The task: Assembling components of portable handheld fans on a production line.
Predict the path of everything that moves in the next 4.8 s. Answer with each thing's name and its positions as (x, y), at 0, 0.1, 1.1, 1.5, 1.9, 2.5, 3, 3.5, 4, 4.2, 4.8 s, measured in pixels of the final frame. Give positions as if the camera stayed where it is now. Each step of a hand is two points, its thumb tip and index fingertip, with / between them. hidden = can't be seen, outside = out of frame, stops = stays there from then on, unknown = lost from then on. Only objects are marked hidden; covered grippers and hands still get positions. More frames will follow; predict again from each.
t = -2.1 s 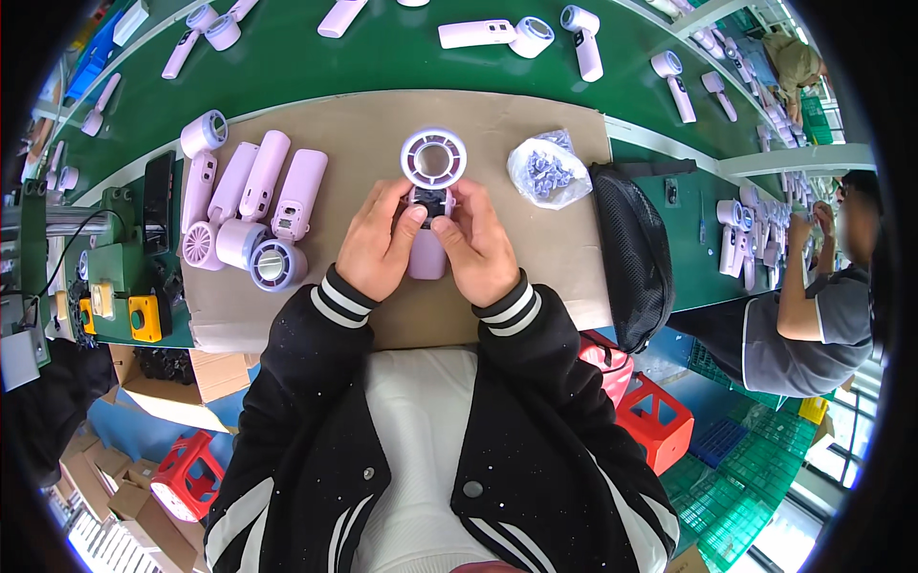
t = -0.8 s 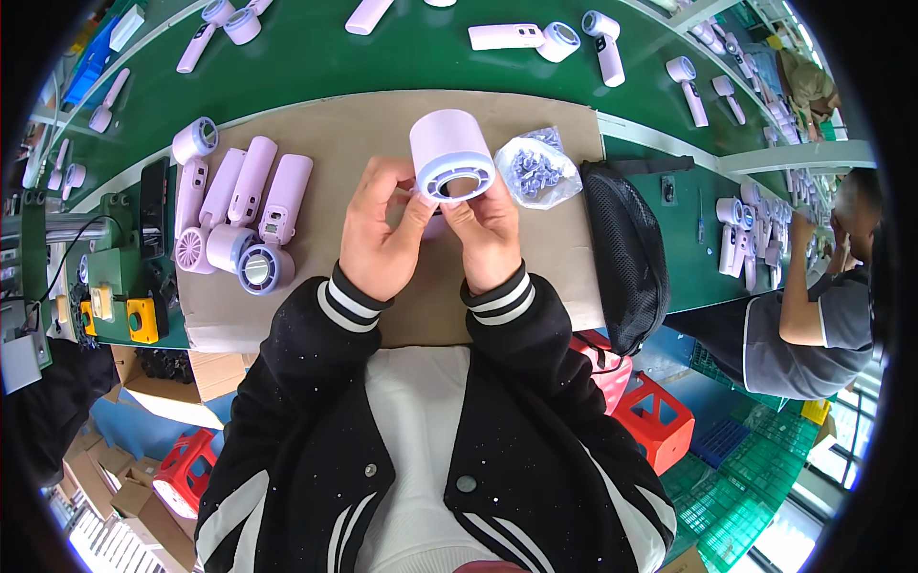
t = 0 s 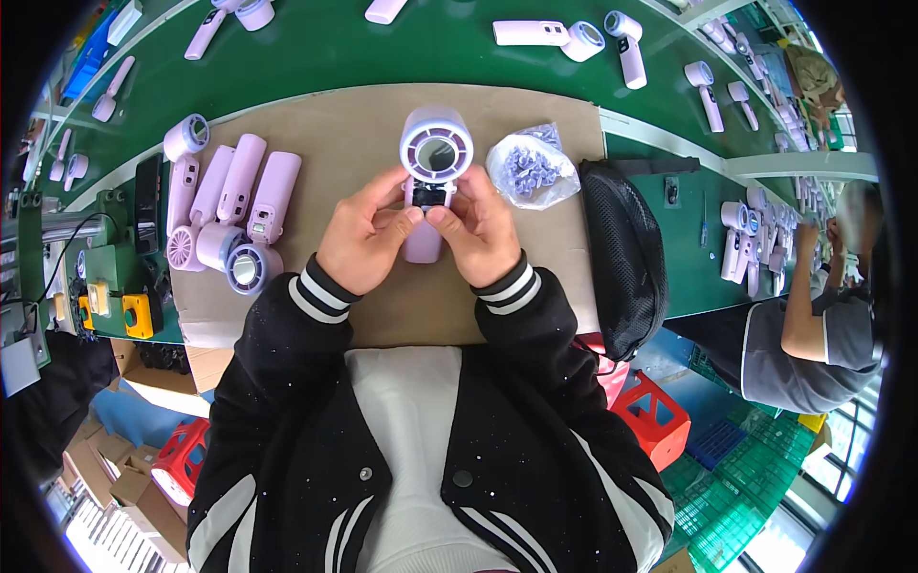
lilac handheld fan: (430, 182) (434, 186) outside (437, 11) stops
lilac handheld fan: hidden hidden outside (508, 4) (423, 159) (378, 173) stops
lilac handheld fan: (549, 36) (549, 36) (549, 36) (585, 61) (534, 29) (445, 199) (459, 191) stops
lilac handheld fan: (258, 11) (258, 11) (258, 11) (258, 11) (258, 11) (258, 11) (258, 11) (322, 5) (294, 233) stops
left hand: (416, 222)/(418, 174) (412, 222)/(415, 174) outside (494, 45)/(498, 6) (421, 225)/(424, 170) (316, 231)/(288, 180) (348, 15)/outside (286, 49)/(295, 19) (260, 214)/(276, 175) (147, 264)/(145, 249) (208, 268)/(196, 259)
right hand: (433, 221)/(436, 179) (432, 222)/(435, 179) (519, 149)/(523, 127) (573, 49)/(589, 44) (518, 28)/(522, 21) (427, 228)/(422, 186) (445, 243)/(441, 184) (535, 196)/(532, 176) (535, 187)/(530, 176) (537, 184)/(534, 175) (562, 175)/(567, 175)

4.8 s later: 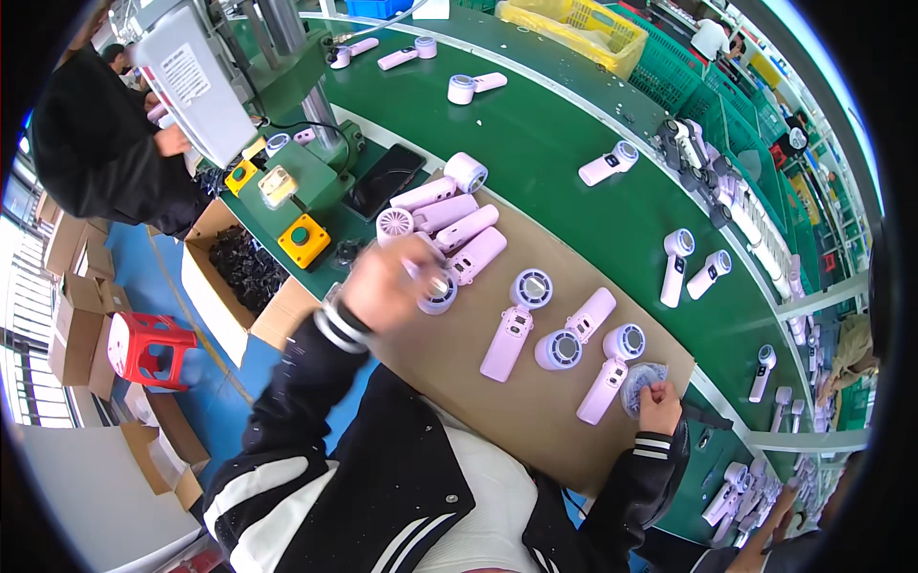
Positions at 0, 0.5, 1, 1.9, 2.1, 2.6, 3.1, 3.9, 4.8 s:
lilac handheld fan: (516, 324) (516, 324) (516, 324) (516, 324) (516, 324) (516, 324) (514, 316) (556, 309) (640, 214)
lilac handheld fan: (475, 87) (475, 87) (475, 87) (475, 87) (475, 87) (475, 87) (475, 87) (475, 87) (558, 129)
small black display cover: (430, 268) (527, 346) (508, 304) (498, 297) (507, 304) (515, 320) (514, 315) hidden (643, 210)
left hand: (429, 283)/(429, 269) (528, 360)/(537, 351) (497, 320)/(505, 308) (489, 307)/(492, 299) (491, 309)/(495, 303) (500, 319)/(506, 305) (499, 325)/(506, 305) (532, 332)/(540, 311) (552, 150)/(554, 129)
right hand: (648, 392)/(651, 393) (660, 391)/(660, 389) (579, 363)/(580, 353) (515, 341)/(519, 333) (515, 335)/(527, 324) (513, 333)/(525, 326) (513, 331)/(522, 312) (545, 332)/(552, 311) (634, 396)/(638, 390)

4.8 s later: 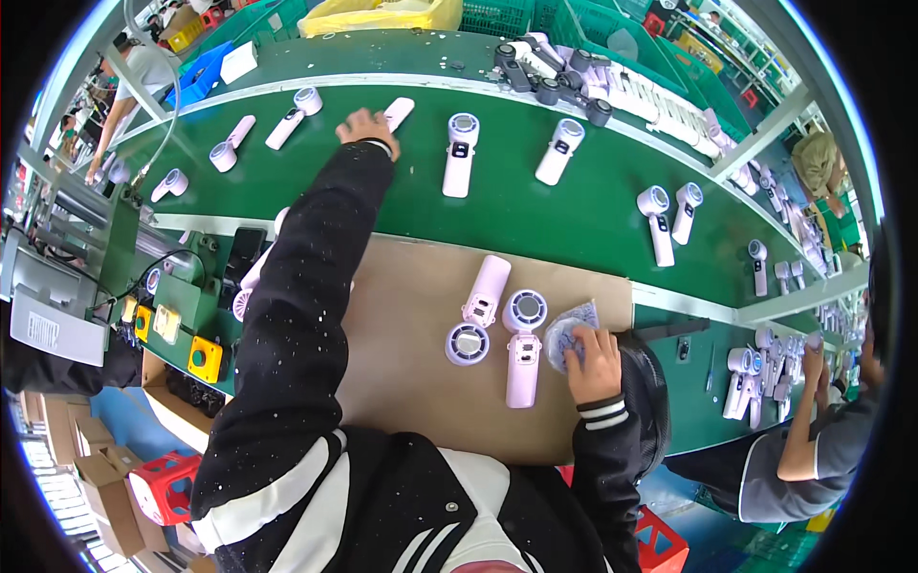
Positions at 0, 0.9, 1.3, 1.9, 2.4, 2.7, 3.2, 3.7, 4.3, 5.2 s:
lilac handheld fan: (384, 123) (398, 354) (398, 354) (398, 354) (398, 354) (398, 354) (398, 354) (399, 347) (405, 329) (448, 339)
small black display cover: hidden hidden hidden (226, 327) (385, 348) (387, 344) (402, 350) (398, 342) (403, 345) hidden
left hand: (391, 145)/(384, 123) (269, 328)/(267, 305) (246, 345)/(242, 331) (239, 344)/(233, 329) (376, 353)/(377, 343) (375, 348)/(378, 343) (385, 354)/(385, 343) (390, 353)/(390, 332) (387, 358)/(392, 327) (432, 358)/(427, 330)
right hand: (576, 351)/(577, 343) (615, 335)/(612, 336) (468, 385)/(455, 371) (427, 363)/(425, 359) (419, 359)/(417, 352) (418, 358)/(414, 354) (417, 356)/(420, 355) (411, 355)/(419, 343) (411, 359)/(418, 331) (443, 355)/(449, 313)

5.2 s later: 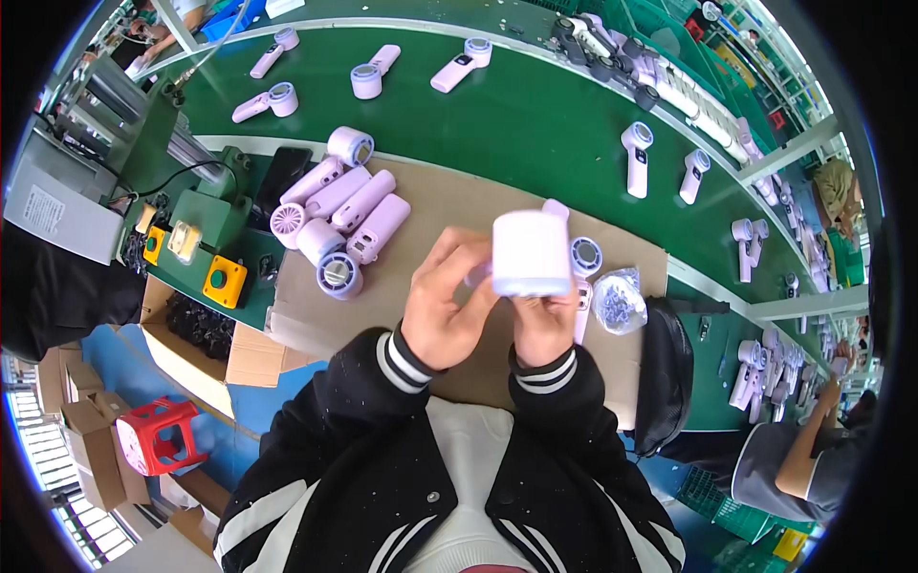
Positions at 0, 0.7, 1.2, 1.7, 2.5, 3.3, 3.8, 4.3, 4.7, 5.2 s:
lilac handheld fan: (528, 261) (563, 128) stops
lilac handheld fan: (373, 72) (373, 72) (395, 90) (455, 292) (455, 292) (455, 292) (455, 289) (467, 269) (461, 276) (475, 261)
small black display cover: hidden hidden hidden hidden (273, 278) (446, 298) (452, 289) (462, 286) (460, 293) (503, 184)
left hand: (501, 284)/(500, 253) (502, 98)/(500, 82) (361, 110)/(371, 89) (413, 273)/(442, 248) (289, 278)/(284, 254) (435, 304)/(436, 285) (444, 294)/(438, 273) (451, 299)/(456, 267) (448, 309)/(452, 273) (466, 297)/(468, 264)
right hand: (511, 282)/(520, 240) (621, 322)/(625, 316) (613, 319)/(614, 309) (623, 305)/(620, 295) (466, 310)/(461, 303) (463, 304)/(467, 301) (473, 288)/(473, 279) (472, 295)/(477, 268) (468, 303)/(469, 269) (476, 290)/(479, 263)

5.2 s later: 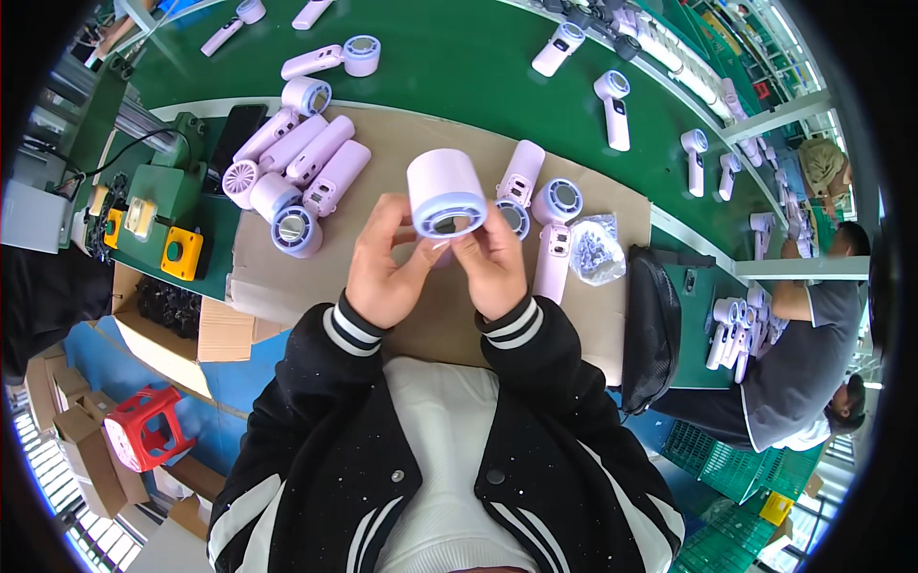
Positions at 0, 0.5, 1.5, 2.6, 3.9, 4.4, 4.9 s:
lilac handheld fan: (446, 203) (499, 53) (664, 169) stops
lilac handheld fan: (333, 59) (333, 59) (421, 204) (413, 231) stops
small black display cover: (475, 120) (503, 53) (497, 49) hidden hidden hidden hidden
left hand: (437, 245)/(438, 208) (499, 51)/(480, 40) (443, 222)/(414, 171) (206, 309)/(182, 293) (194, 298)/(187, 265) (209, 284)/(205, 243) (213, 275)/(208, 237)
right hand: (449, 236)/(450, 206) (609, 200)/(617, 171) (599, 252)/(600, 249) (510, 274)/(511, 263) (540, 271)/(545, 268) (528, 272)/(534, 270) (529, 275)/(536, 272)

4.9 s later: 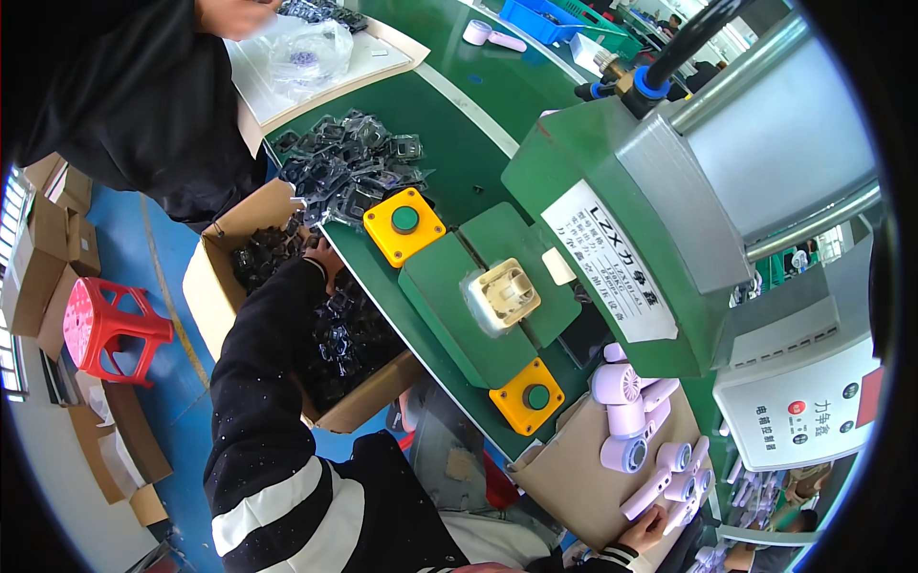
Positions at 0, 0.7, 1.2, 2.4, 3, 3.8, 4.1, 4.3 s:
handful of black display covers: hidden hidden (320, 254) (542, 392) (590, 406) (595, 411) stops
left hand: (329, 299)/(347, 256) (332, 282)/(341, 256) (321, 270)/(322, 247) (537, 408)/(534, 366) (571, 419)/(589, 404) (581, 423)/(601, 405) (580, 412)/(597, 397) (578, 410)/(592, 397)
right hand: (655, 512)/(653, 509) (653, 509)/(652, 506) (654, 511)/(653, 506) (641, 515)/(643, 510) (635, 517)/(637, 512) (636, 493)/(644, 487) (642, 485)/(648, 480) (639, 482)/(645, 477)

